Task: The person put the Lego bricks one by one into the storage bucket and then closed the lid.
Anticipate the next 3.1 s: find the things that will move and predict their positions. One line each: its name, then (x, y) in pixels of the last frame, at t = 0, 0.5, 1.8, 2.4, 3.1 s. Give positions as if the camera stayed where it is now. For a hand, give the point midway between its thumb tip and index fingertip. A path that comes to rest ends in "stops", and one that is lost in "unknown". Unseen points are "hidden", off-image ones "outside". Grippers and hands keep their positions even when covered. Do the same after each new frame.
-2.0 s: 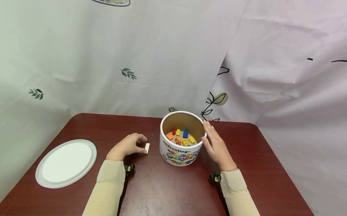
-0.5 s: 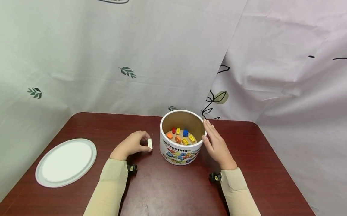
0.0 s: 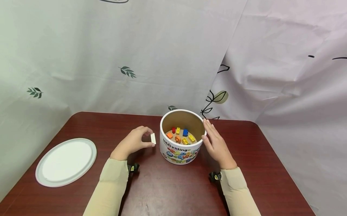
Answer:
white Lego brick: (153, 139) (154, 133) (178, 123) (187, 136) (187, 136)
left hand: (150, 141) (151, 136) (175, 125) (180, 122) (164, 120)

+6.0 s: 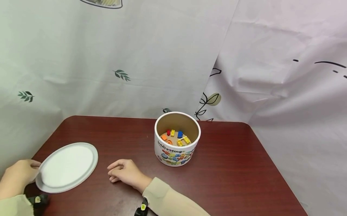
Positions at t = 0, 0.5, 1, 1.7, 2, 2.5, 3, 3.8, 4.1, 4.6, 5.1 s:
round white bucket lid: hidden (85, 167) (96, 163) (110, 154) (116, 150) (121, 142) (120, 139) (146, 120) (160, 115) (177, 120) (178, 127)
right hand: (103, 174) (105, 172) (119, 164) (127, 159) (133, 157) (141, 153) (145, 145) (174, 127) (188, 122) (201, 118) (198, 124)

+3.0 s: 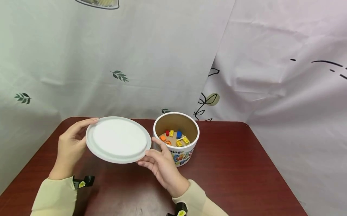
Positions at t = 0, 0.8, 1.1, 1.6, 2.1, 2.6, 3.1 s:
round white bucket lid: (118, 140) (145, 120) (160, 116) (176, 120) (178, 127) (176, 129) (175, 129)
left hand: (90, 128) (110, 116) (125, 116) (150, 115) (155, 116) (157, 117) (159, 119)
right hand: (144, 145) (172, 127) (186, 122) (199, 118) (197, 124) (194, 124) (186, 124)

